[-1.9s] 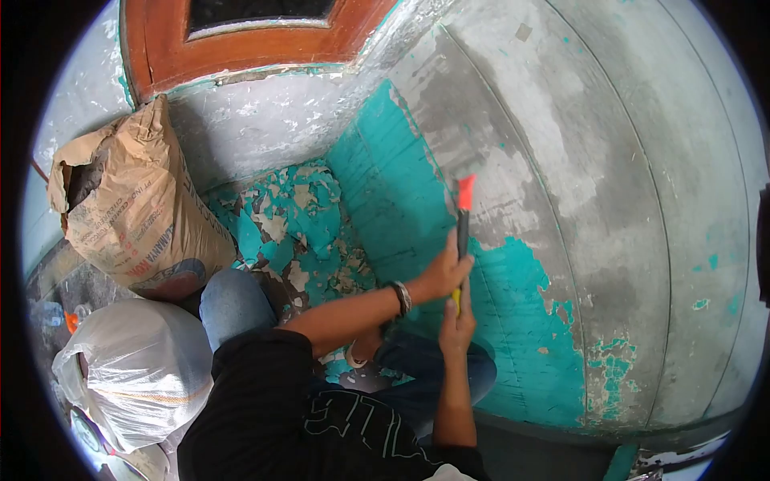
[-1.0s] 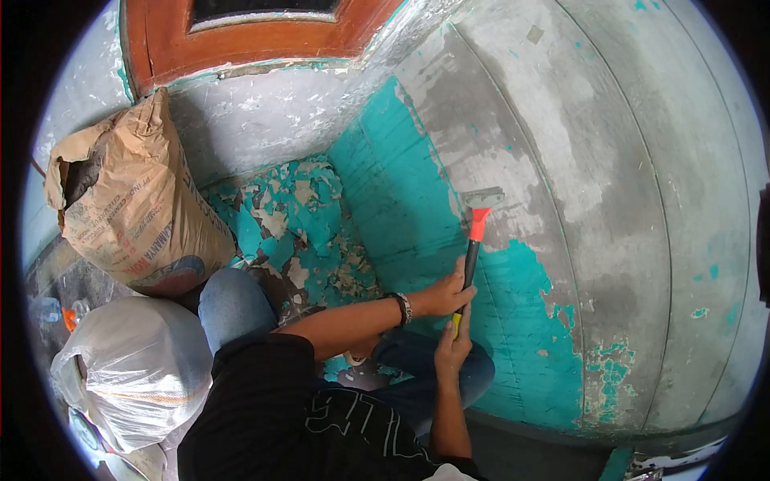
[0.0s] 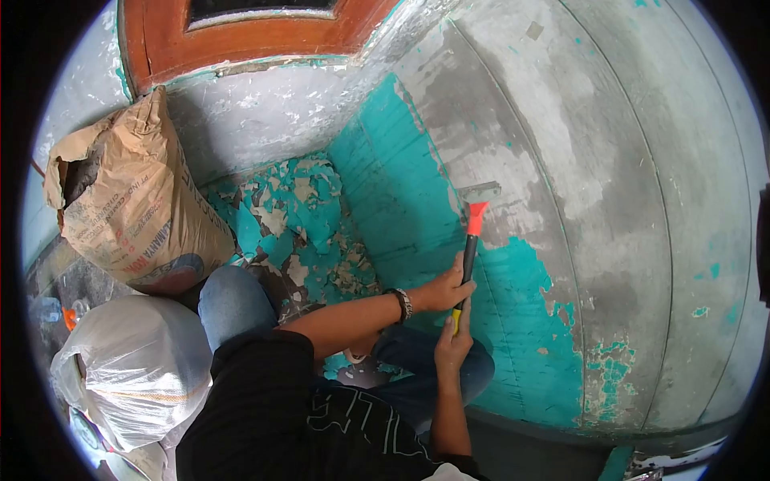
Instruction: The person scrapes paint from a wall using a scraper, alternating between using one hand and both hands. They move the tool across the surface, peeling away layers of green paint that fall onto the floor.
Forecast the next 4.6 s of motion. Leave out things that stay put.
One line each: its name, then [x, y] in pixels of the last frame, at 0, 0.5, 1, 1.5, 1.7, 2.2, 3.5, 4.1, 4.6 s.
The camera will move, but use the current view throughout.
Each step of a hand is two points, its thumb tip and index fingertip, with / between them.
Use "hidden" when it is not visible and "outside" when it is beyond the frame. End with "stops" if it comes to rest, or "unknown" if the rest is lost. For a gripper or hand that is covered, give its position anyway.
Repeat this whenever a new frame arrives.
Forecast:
long paint scraper with red neck and black-and-yellow handle: [470, 250] [469, 251] [476, 264] [488, 234] [474, 227] [440, 212] [487, 235] [494, 251] [490, 248]
left hand: [473, 289]/[469, 259] [473, 285]/[469, 258] [482, 295]/[474, 264] [511, 250]/[502, 239] [496, 248]/[487, 239] [460, 226]/[453, 222] [502, 266]/[497, 249] [506, 284]/[503, 264] [497, 279]/[494, 261]
right hand: [452, 319]/[469, 301] [453, 320]/[470, 301] [461, 334]/[476, 313] [514, 299]/[519, 268] [494, 298]/[500, 268] [461, 272]/[466, 246] [493, 316]/[505, 288] [491, 328]/[505, 304] [485, 327]/[499, 303]

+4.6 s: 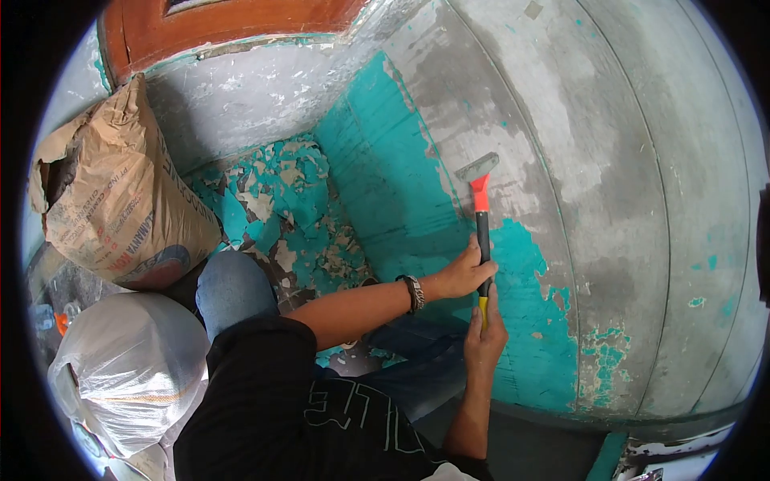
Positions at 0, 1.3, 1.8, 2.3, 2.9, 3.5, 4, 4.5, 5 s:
long paint scraper with red neck and black-and-yellow handle: [484, 231] [462, 246] [457, 231] [458, 234] [454, 233] [375, 119] [416, 192] [432, 226] [466, 238]
left hand: [491, 263]/[487, 244] [460, 274]/[460, 265] [458, 258]/[459, 246] [461, 265]/[460, 255] [457, 265]/[455, 257] [388, 133]/[380, 130] [423, 180]/[430, 185] [438, 222]/[435, 219] [482, 291]/[466, 268]
right hand: [479, 312]/[494, 287] [434, 299]/[458, 286] [430, 289]/[454, 274] [434, 294]/[457, 276] [432, 295]/[454, 276] [374, 180]/[391, 152] [397, 266]/[410, 241] [438, 306]/[453, 276] [469, 303]/[467, 286]

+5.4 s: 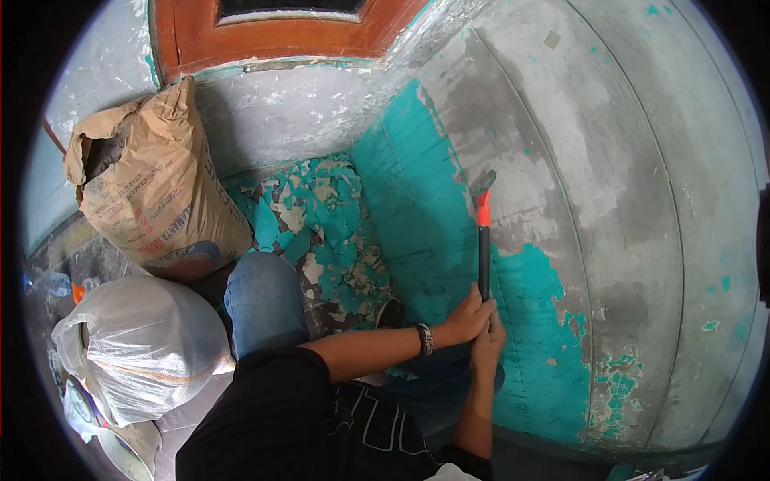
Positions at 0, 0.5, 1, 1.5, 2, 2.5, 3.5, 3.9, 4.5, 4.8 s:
long paint scraper with red neck and black-and-yellow handle: [484, 249] [463, 188] [444, 159] [442, 179] [445, 165] [437, 151] [444, 190] [477, 266] stops
left hand: [490, 300]/[488, 301] [472, 236]/[469, 236] [451, 202]/[453, 201] [451, 206]/[436, 199] [454, 195]/[438, 190] [447, 178]/[430, 175] [452, 215]/[436, 203] [483, 295]/[472, 271] [486, 273]/[481, 275] [486, 270]/[484, 271]
right hand: [484, 310]/[486, 294] [464, 249]/[465, 236] [442, 212]/[449, 196] [438, 237]/[448, 223] [443, 223]/[451, 209] [435, 204]/[442, 190] [442, 249]/[445, 232] [472, 325]/[480, 308] [488, 330]/[497, 306] [493, 330]/[499, 303]

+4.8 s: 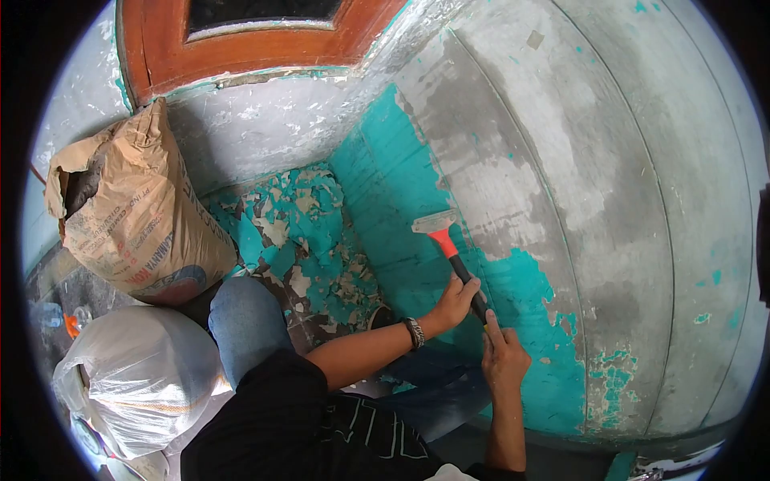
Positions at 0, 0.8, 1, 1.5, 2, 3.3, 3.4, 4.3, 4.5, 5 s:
long paint scraper with red neck and black-and-yellow handle: [461, 271] [452, 246] [448, 233] [439, 215] [434, 209] [424, 203] [426, 203] [432, 191] [423, 172] [415, 185]
left hand: [474, 277]/[472, 277] [467, 250]/[464, 254] [462, 237]/[459, 245] [456, 221]/[454, 228] [448, 214]/[448, 229] [435, 209]/[433, 214] [438, 207]/[434, 213] [449, 188]/[451, 205] [436, 167]/[443, 187] [430, 185]/[428, 195]
right hand: [486, 335]/[490, 310] [479, 309]/[483, 281] [476, 299]/[480, 270] [468, 278]/[473, 252] [461, 275]/[466, 248] [441, 266]/[450, 242] [443, 264]/[452, 239] [463, 249]/[470, 221] [455, 228]/[460, 203] [436, 246]/[447, 219]

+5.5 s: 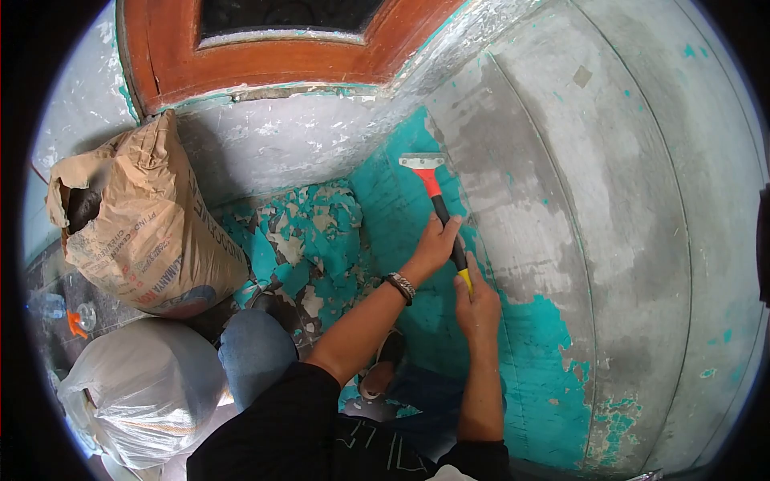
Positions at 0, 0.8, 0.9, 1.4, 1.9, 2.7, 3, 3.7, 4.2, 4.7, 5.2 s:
long paint scraper with red neck and black-and-yellow handle: [443, 213] [436, 193] [443, 195] [448, 186] [433, 163] [458, 257] [474, 330] [491, 387] [480, 375] [478, 304] [470, 288]
left hand: [458, 215]/[452, 223] [449, 195]/[447, 202] [452, 203]/[448, 208] [456, 212]/[440, 186] [437, 195]/[425, 175] [463, 274]/[445, 234] [475, 349]/[463, 308] [452, 223]/[447, 189] [445, 266]/[443, 266] [469, 297]/[469, 294] [471, 287]/[464, 276]
right hand: [458, 278]/[469, 254] [454, 257]/[465, 232] [455, 261]/[466, 237] [452, 243]/[446, 232] [442, 219]/[438, 207] [456, 319]/[461, 304] [460, 385]/[463, 369] [480, 433]/[479, 421] [476, 431]/[480, 416] [482, 362]/[496, 339] [482, 346]/[492, 324]

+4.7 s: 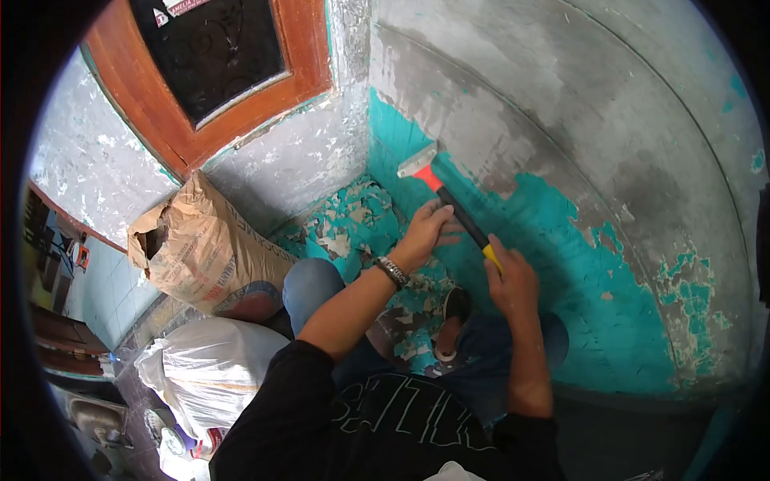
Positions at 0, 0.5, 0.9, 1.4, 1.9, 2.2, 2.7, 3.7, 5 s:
long paint scraper with red neck and black-and-yellow handle: [454, 204] [453, 198] [431, 177] [434, 182] [432, 174] [429, 173] [409, 160] [469, 237] [481, 245]
left hand: [447, 203]/[458, 204] [455, 197]/[453, 194] [433, 177]/[435, 177] [438, 183]/[438, 181] [437, 174]/[439, 174] [437, 175]/[435, 173] [422, 165]/[424, 165] [480, 261]/[471, 250] [486, 240]/[485, 246]
right hand: [488, 262]/[492, 234] [484, 247]/[489, 223] [465, 221]/[470, 201] [464, 231]/[470, 210] [465, 217]/[473, 200] [463, 218]/[470, 202] [445, 197]/[451, 184] [482, 301]/[487, 286] [510, 315]/[518, 289]

